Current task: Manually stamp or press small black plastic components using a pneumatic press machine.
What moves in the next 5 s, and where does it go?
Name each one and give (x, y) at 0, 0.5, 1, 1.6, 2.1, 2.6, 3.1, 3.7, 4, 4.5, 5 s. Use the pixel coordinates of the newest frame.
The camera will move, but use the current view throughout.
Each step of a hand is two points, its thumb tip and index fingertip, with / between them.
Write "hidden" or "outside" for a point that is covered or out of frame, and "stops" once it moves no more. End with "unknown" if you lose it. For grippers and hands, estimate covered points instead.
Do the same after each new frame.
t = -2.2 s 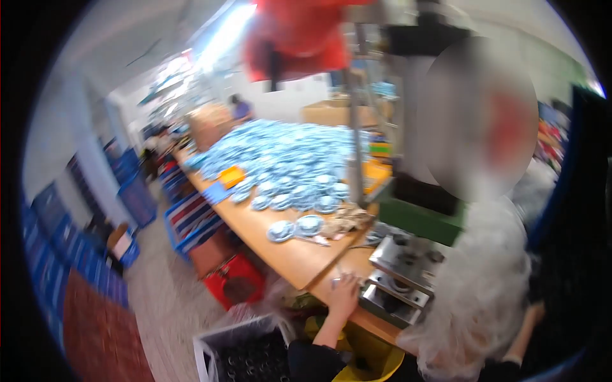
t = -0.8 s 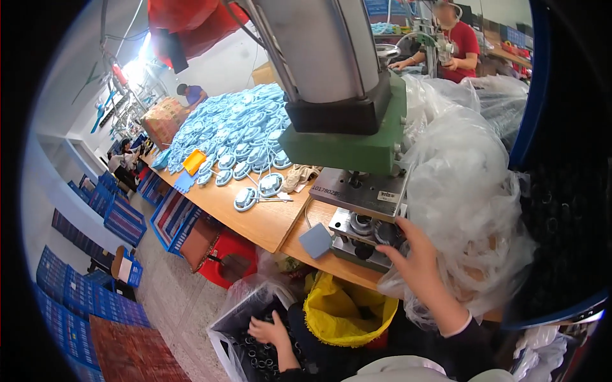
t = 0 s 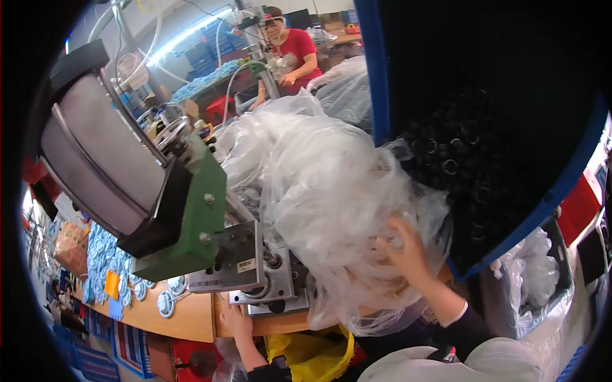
black plastic cap: hidden hidden (396, 244) (264, 287) (254, 283) (254, 283) (254, 283) (248, 287) (245, 289) (242, 325) (241, 349)
black plastic cap: hidden hidden hidden hidden hidden hidden hidden hidden hidden (390, 237) (268, 285)
left hand: (242, 303)/(237, 298) (238, 302)/(232, 293) (262, 265)/(242, 259) (262, 370)/(251, 377) (242, 324)/(229, 319) (247, 294)/(236, 289) (240, 299)/(228, 295) (246, 281)/(206, 276) (246, 274)/(223, 269) (259, 373)/outside (245, 342)/(233, 339)
right hand: (380, 243)/(388, 224) (421, 177)/(425, 176) (395, 254)/(405, 234) (277, 293)/(278, 265) (334, 274)/(331, 241) (449, 180)/(465, 171) (459, 214)/(475, 204) (446, 221)/(466, 211) (447, 219)/(457, 214) (384, 249)/(401, 228) (267, 294)/(264, 266)

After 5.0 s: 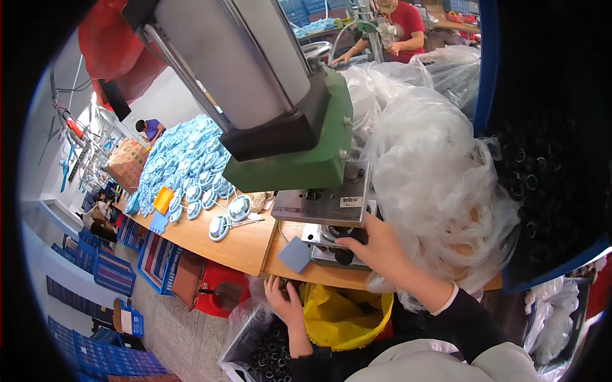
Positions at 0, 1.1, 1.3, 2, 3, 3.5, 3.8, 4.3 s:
black plastic cap: (348, 232) hidden hidden (312, 230) (284, 306) hidden hidden hidden
black plastic cap: hidden hidden hidden hidden hidden (430, 253) (352, 229) (338, 233)
left hand: (288, 285)/(277, 279) (296, 245)/(286, 232) (309, 228)/(290, 210) (321, 217)/(306, 211) (288, 299)/(283, 296) (306, 246)/(295, 236) stops
right hand: (344, 241)/(351, 212) (506, 247)/(522, 236) (506, 255)/(520, 245) (516, 252)/(537, 247) (520, 255)/(529, 244) (429, 266)/(441, 247) (350, 244)/(364, 220) (348, 255)/(362, 226)

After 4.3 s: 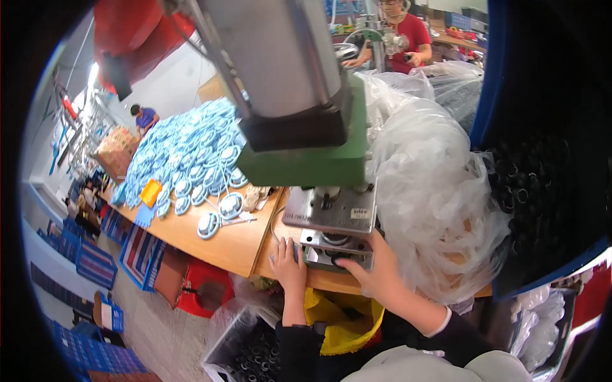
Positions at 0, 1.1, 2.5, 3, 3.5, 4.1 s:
black plastic cap: hidden (475, 195) (325, 230) (285, 288) hidden hidden
black plastic cap: hidden hidden (436, 269) (344, 243) (339, 230) hidden
left hand: (299, 250)/(289, 239) (415, 273)/(419, 248) (338, 220)/(320, 211) (296, 277)/(277, 276) (274, 289)/(258, 281) (283, 254)/(274, 244)
right hand: (345, 260)/(359, 231) (456, 213)/(468, 197) (427, 290)/(443, 255) (343, 260)/(354, 229) (362, 260)/(373, 230) (460, 221)/(473, 212)

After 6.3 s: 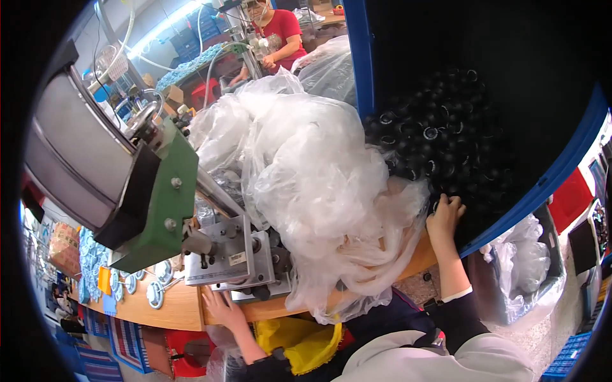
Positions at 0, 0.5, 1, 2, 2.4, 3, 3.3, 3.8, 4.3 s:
black plastic cap: hidden (405, 203) (258, 266) (248, 272) (244, 274) (236, 268) (240, 352) hidden hidden
black plastic cap: hidden hidden hidden hidden (440, 204) (319, 260) (241, 275) (231, 275) hidden
left hand: (223, 294)/(214, 287) (231, 251)/(216, 247) (241, 335)/(229, 337) (222, 293)/(218, 287) (220, 292)/(211, 286) (241, 263)/(226, 258) (245, 342)/(229, 346) (217, 311)/(204, 305) (223, 291)/(216, 284)
right hand: (432, 214)/(442, 196) (397, 221)/(405, 191) (252, 289)/(248, 257) (433, 215)/(447, 201) (438, 206)/(448, 198) (328, 273)/(327, 241) (251, 286)/(248, 260) (293, 279)/(293, 245) (409, 177)/(421, 172)

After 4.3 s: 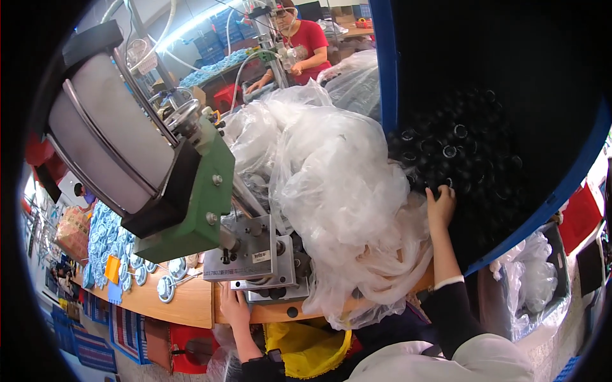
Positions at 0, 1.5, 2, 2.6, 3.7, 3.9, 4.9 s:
black plastic cap: hidden hidden hidden (432, 210) (260, 272) (258, 272) (246, 271)
left hand: (238, 291)/(232, 283) (237, 340)/(216, 342) (245, 289)/(240, 284) (261, 270)/(235, 261) (245, 329)/(220, 327) (240, 296)/(230, 288) (265, 254)/(244, 248)
right hand: (428, 192)/(440, 187) (266, 284)/(264, 255) (429, 182)/(441, 173) (420, 220)/(433, 205) (279, 297)/(274, 261) (386, 230)/(390, 216) (393, 259)/(390, 224)

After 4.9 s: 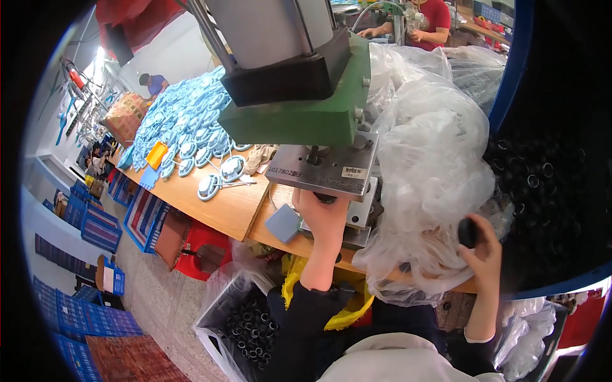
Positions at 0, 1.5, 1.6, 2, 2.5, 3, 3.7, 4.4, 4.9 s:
black plastic cap: (468, 232) (336, 200) (336, 200) (336, 200) (336, 200) (316, 211) hidden hidden hidden
black plastic cap: hidden hidden hidden hidden (536, 182) (415, 216) (335, 198) (327, 202) (321, 205)
black plastic cap: hidden hidden hidden hidden hidden hidden hidden (500, 203) (469, 192)
left hand: (347, 189)/(328, 175) (297, 218)/(291, 205) (295, 219)/(289, 206) (300, 221)/(294, 211) (324, 201)/(294, 178) (337, 196)/(317, 192) (275, 237)/(262, 227) (286, 222)/(278, 208) (341, 193)/(322, 181)
right hand: (460, 250)/(473, 217) (489, 188)/(495, 175) (489, 186)/(495, 173) (489, 200)/(497, 193) (529, 177)/(538, 172) (413, 230)/(425, 196) (363, 229)/(370, 198) (494, 205)/(505, 202) (462, 208)/(474, 195)

